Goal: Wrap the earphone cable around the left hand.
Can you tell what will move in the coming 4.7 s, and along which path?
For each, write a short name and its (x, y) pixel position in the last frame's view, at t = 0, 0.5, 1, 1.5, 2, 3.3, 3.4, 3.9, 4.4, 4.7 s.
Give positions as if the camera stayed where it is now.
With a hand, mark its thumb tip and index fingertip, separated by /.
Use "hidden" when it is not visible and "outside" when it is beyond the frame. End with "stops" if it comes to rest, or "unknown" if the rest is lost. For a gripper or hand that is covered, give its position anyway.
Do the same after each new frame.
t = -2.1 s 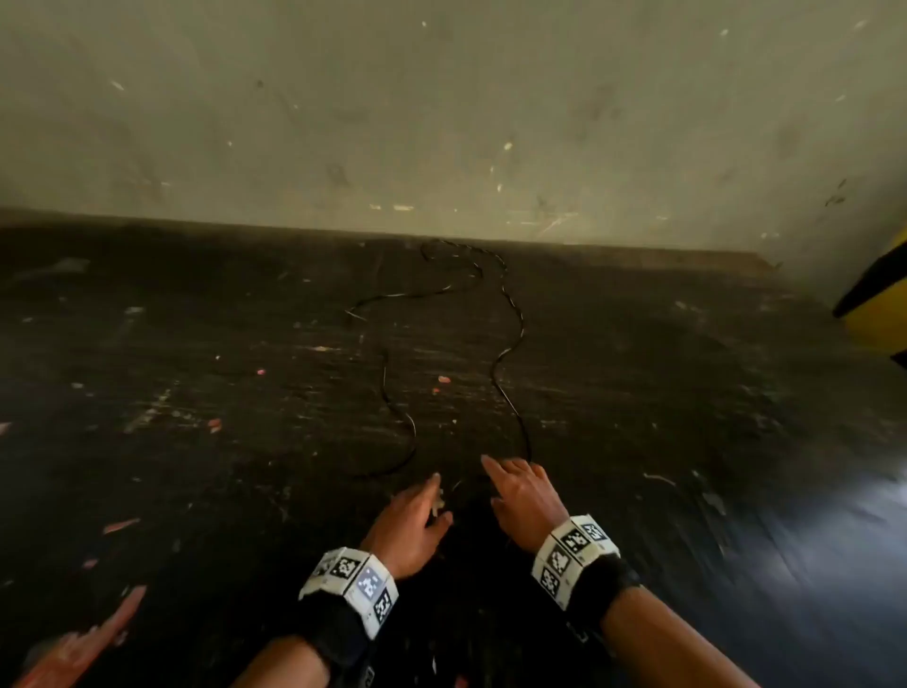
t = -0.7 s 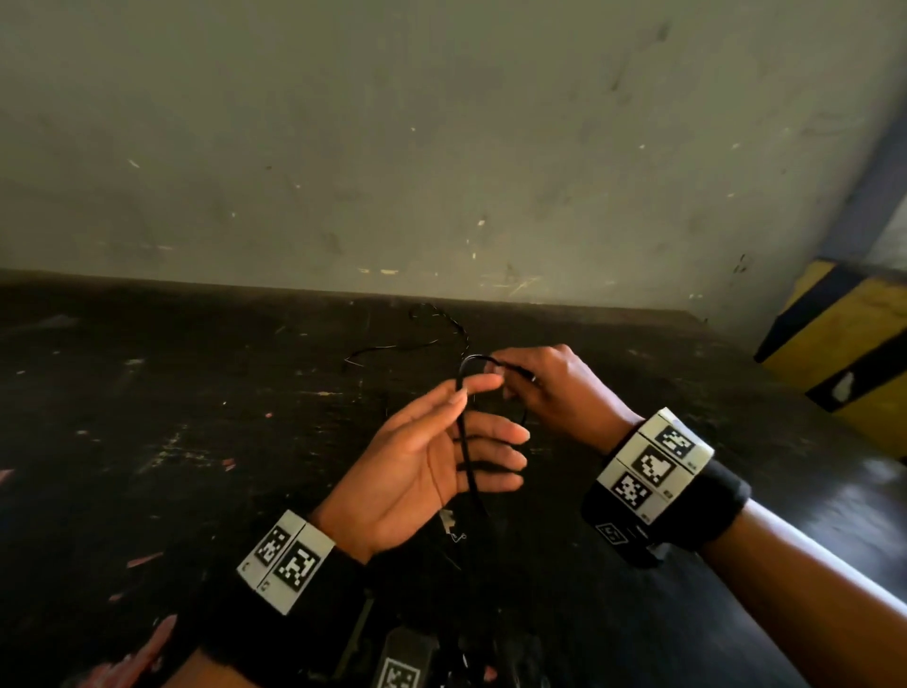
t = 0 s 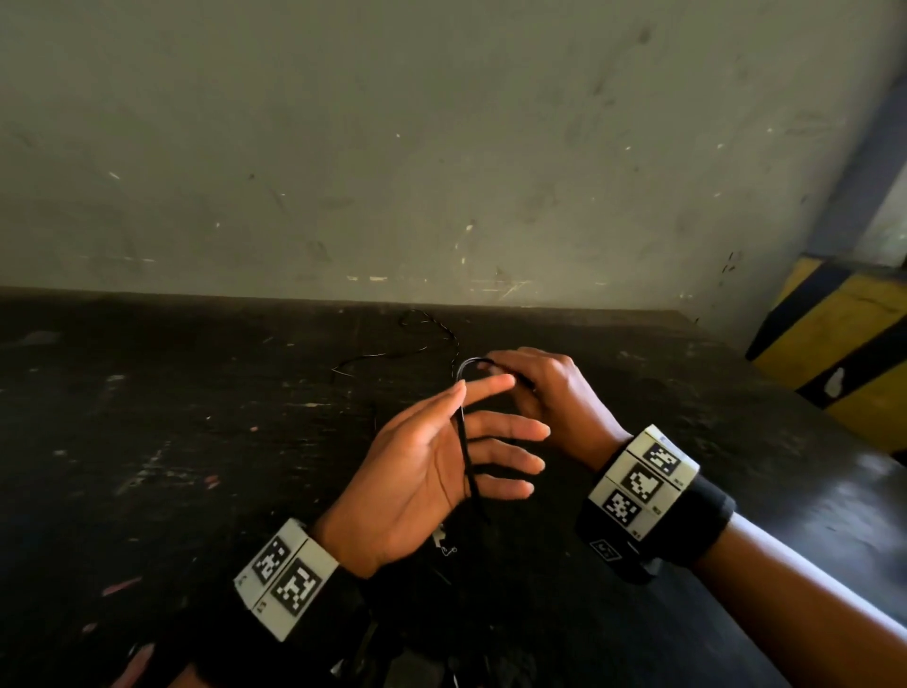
black earphone cable: (465, 369) (443, 412) (409, 423) (383, 448) (440, 453) (424, 457) (426, 452) (432, 448) (379, 368) (416, 445)
left hand: (461, 388)/(514, 381) (441, 357)/(471, 326) (387, 353)/(391, 321) (378, 368)/(374, 335) (451, 413)/(469, 381) (441, 392)/(448, 349) (445, 399)/(464, 359) (453, 391)/(512, 359) (371, 282)/(371, 251) (438, 378)/(446, 337)
right hand: (494, 372)/(478, 358) (488, 421)/(474, 415) (479, 519)/(450, 496) (486, 491)/(485, 494) (456, 382)/(472, 366) (460, 416)/(477, 408) (472, 393)/(487, 381) (473, 336)/(499, 362) (406, 483)/(396, 474) (463, 420)/(463, 426)

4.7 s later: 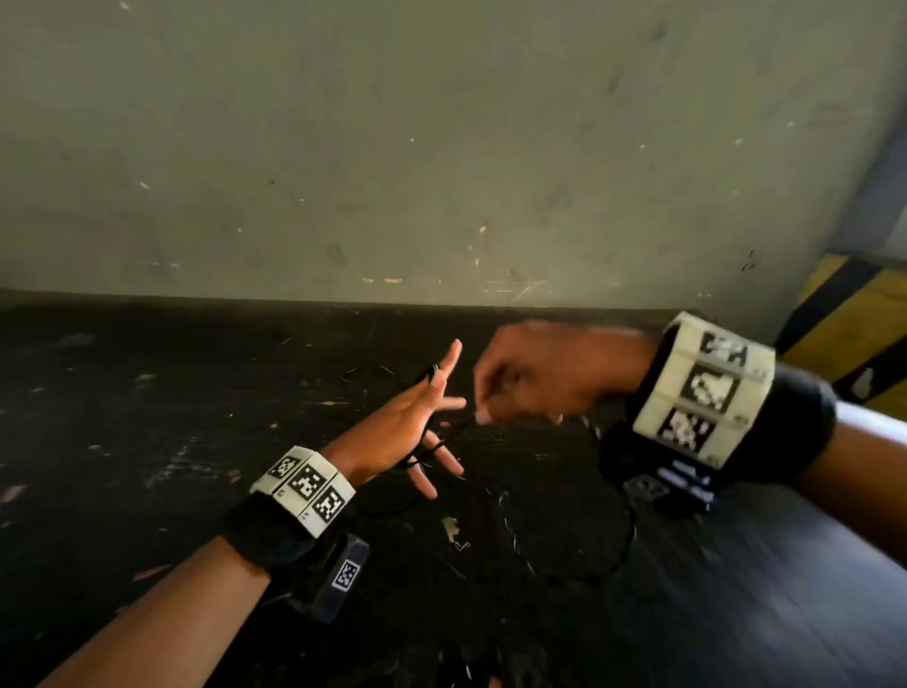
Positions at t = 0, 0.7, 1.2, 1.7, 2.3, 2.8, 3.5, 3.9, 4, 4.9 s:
black earphone cable: (429, 440) (432, 348) (424, 348) (449, 408) (430, 399) (432, 339) (397, 328) (413, 393) (431, 389) (351, 308)
left hand: (449, 372)/(457, 333) (428, 272)/(475, 246) (418, 273)/(416, 247) (477, 355)/(504, 355) (465, 340)/(485, 334) (437, 264)/(489, 249) (396, 252)/(387, 225) (441, 330)/(454, 307) (456, 335)/(479, 317) (334, 242)/(345, 223)
right hand: (473, 413)/(473, 418) (481, 337)/(481, 362) (444, 429)/(441, 433) (491, 359)/(511, 348) (494, 314)/(524, 307) (476, 315)/(485, 356) (457, 417)/(438, 414) (514, 338)/(518, 343) (509, 307)/(518, 306) (375, 431)/(361, 406)

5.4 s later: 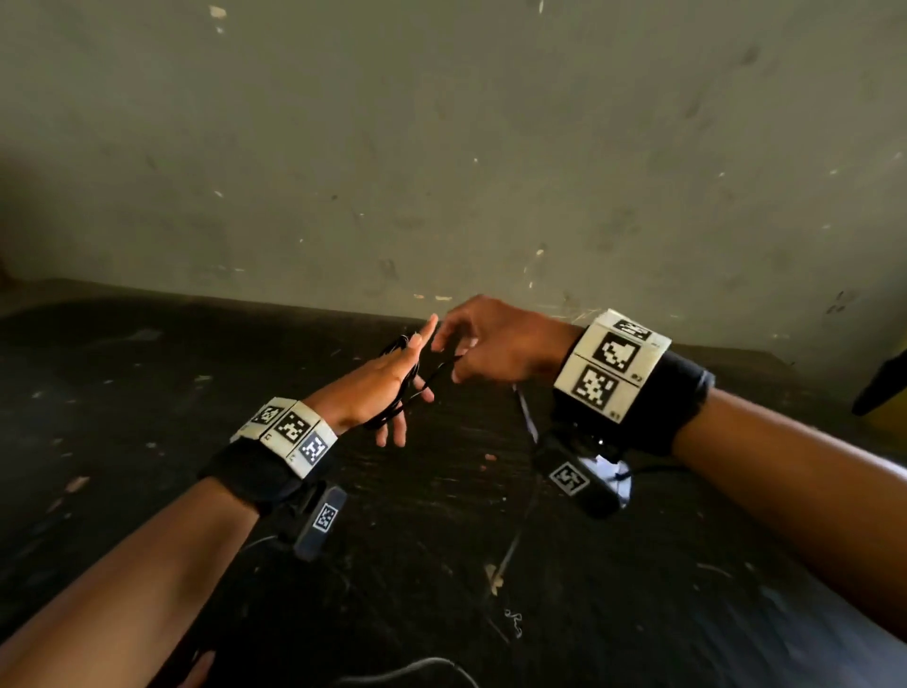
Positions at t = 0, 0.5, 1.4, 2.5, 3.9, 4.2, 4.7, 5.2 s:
black earphone cable: (404, 387) (411, 380) (443, 378) (464, 308) (443, 320) (430, 316) (449, 399) (453, 443)
left hand: (426, 335)/(439, 320) (428, 318)/(480, 311) (457, 316)/(457, 286) (452, 231)/(488, 211) (425, 249)/(479, 222) (410, 247)/(442, 225) (453, 343)/(482, 340) (462, 375)/(504, 472)
right hand: (448, 372)/(431, 349) (470, 300)/(477, 327) (478, 440)/(473, 446) (458, 421)/(443, 410) (478, 378)/(469, 385) (447, 434)/(438, 421) (473, 402)/(477, 415) (486, 382)/(465, 357)

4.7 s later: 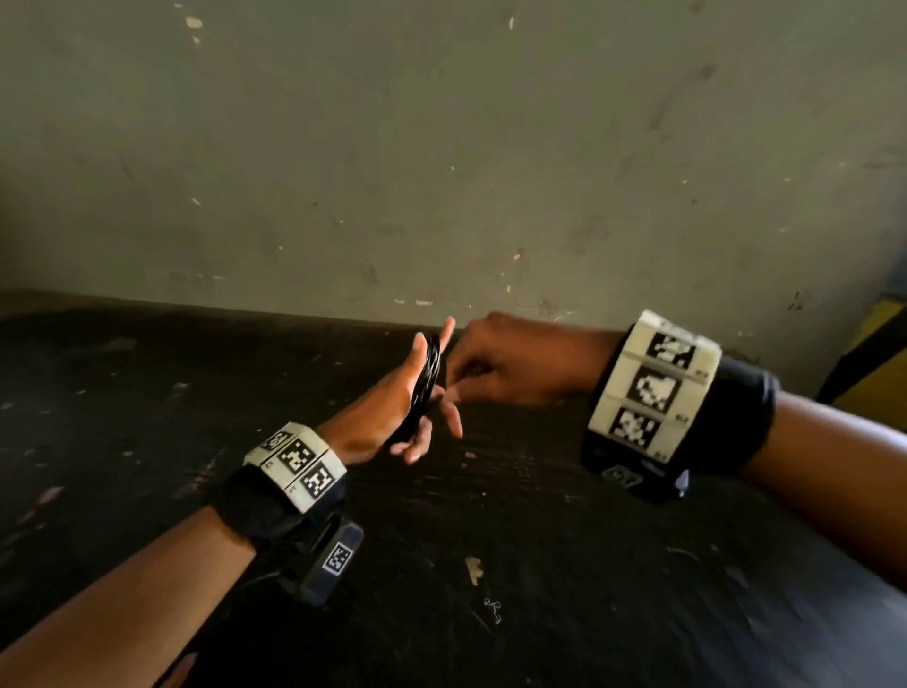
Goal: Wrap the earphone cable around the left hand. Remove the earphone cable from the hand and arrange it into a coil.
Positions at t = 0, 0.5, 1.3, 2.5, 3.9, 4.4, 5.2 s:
black earphone cable: (422, 390) (425, 428) (455, 629) outside (453, 661) (445, 643) (427, 589)
black zip tie: hidden hidden outside outside (481, 593) (474, 569) (465, 572)
left hand: (425, 336)/(454, 336) (432, 364)/(473, 452) (459, 543)/(463, 608) (442, 634)/(440, 665) (458, 587)/(470, 603) (451, 564)/(462, 576) (421, 516)/(413, 532)
right hand: (444, 391)/(449, 404) (456, 370)/(436, 348) (485, 552)/(486, 595) outside (502, 589)/(496, 583) (514, 580)/(495, 529) (482, 556)/(489, 546)

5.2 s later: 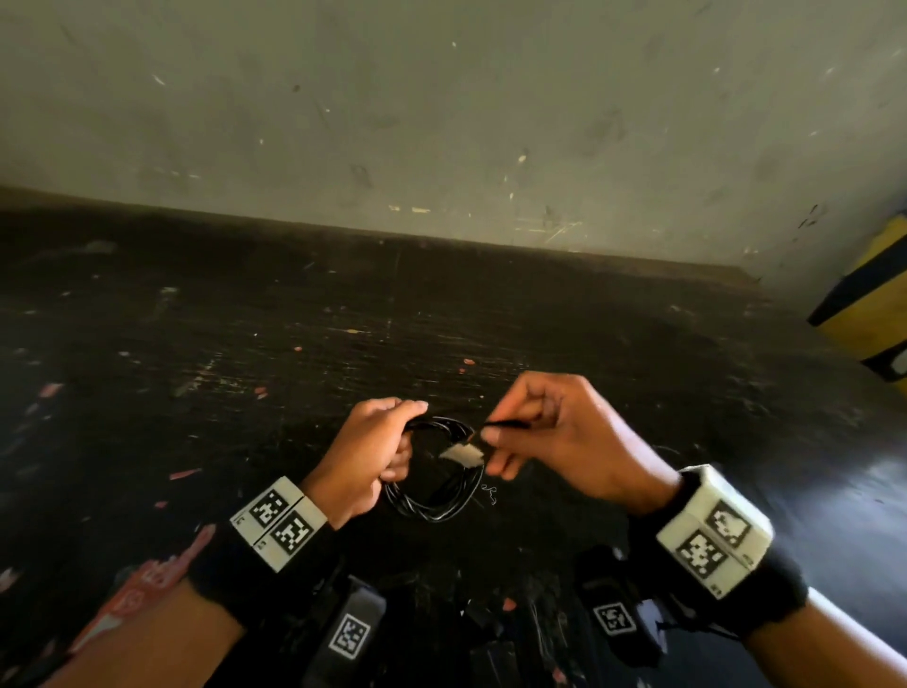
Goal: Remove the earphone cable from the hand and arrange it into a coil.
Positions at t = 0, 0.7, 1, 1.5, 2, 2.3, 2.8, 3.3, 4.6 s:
black earphone cable: (432, 468) (426, 460) (435, 468) (448, 458) (446, 458) (440, 460) (428, 475) (426, 476) (425, 518)
black zip tie: (475, 441) (418, 393) (432, 402) (438, 388) (444, 393) (441, 396) (443, 411) (455, 415) (472, 548)
left hand: (425, 404)/(418, 418) (416, 392)/(418, 402) (423, 397)/(428, 413) (439, 388)/(441, 404) (436, 384)/(436, 408) (436, 387)/(438, 414) (435, 393)/(440, 412) (438, 391)/(442, 406) (406, 459)/(421, 486)
right hand: (489, 434)/(496, 425) (431, 436)/(430, 433) (441, 435)/(434, 431) (449, 416)/(435, 406) (443, 403)/(443, 392) (440, 410)/(446, 391) (446, 422)/(443, 417) (466, 430)/(454, 429) (444, 487)/(443, 494)

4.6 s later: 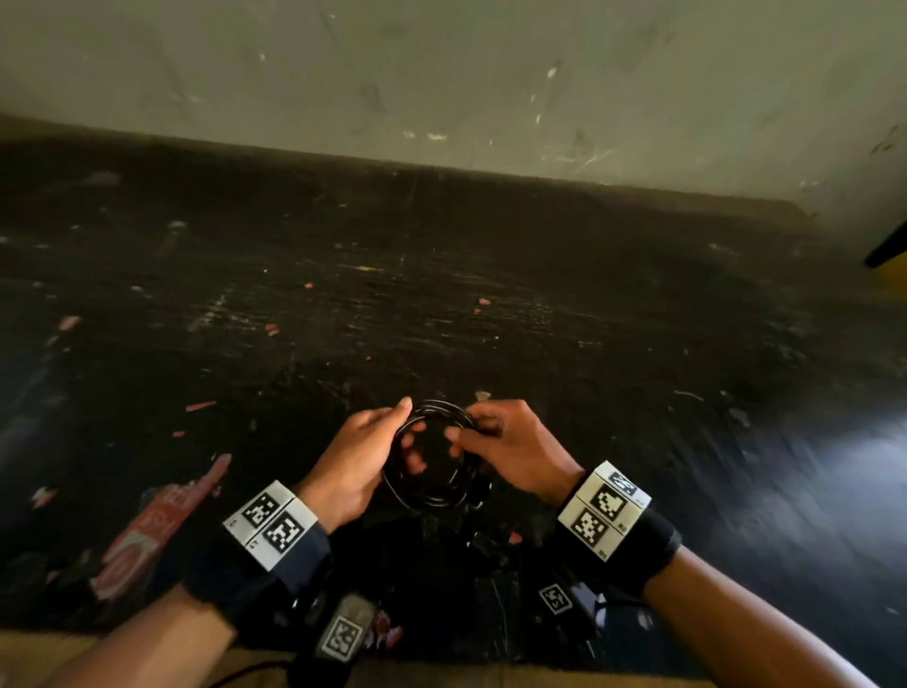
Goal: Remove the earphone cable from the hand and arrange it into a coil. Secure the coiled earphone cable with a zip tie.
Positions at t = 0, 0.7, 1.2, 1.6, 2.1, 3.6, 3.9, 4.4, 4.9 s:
black earphone cable: (432, 455) (404, 522) (430, 546) (434, 504) (423, 457) (447, 408) (441, 413) (444, 417) (459, 416)
black zip tie: (478, 487) (404, 587) (413, 565) (421, 543) (428, 510) (446, 460) (428, 465) (434, 465) (437, 467)
black zip tie: (486, 548) (475, 545) (466, 476) (470, 424) (461, 384) (467, 337) (450, 345) (445, 337) (459, 331)
left hand: (414, 398)/(429, 424) (399, 447)/(396, 474) (471, 474)/(449, 503) (465, 417)/(480, 443) (441, 374)/(440, 394) (420, 338)/(438, 371) (430, 329)/(443, 365) (439, 340)/(455, 358) (450, 343)/(470, 354)
right hand: (451, 426)/(450, 433) (483, 551)/(481, 535) (473, 494)/(473, 478) (475, 436)/(465, 415) (491, 390)/(484, 387) (475, 385)/(464, 370) (463, 386)/(451, 374) (466, 385)/(450, 369) (471, 341)/(466, 334)

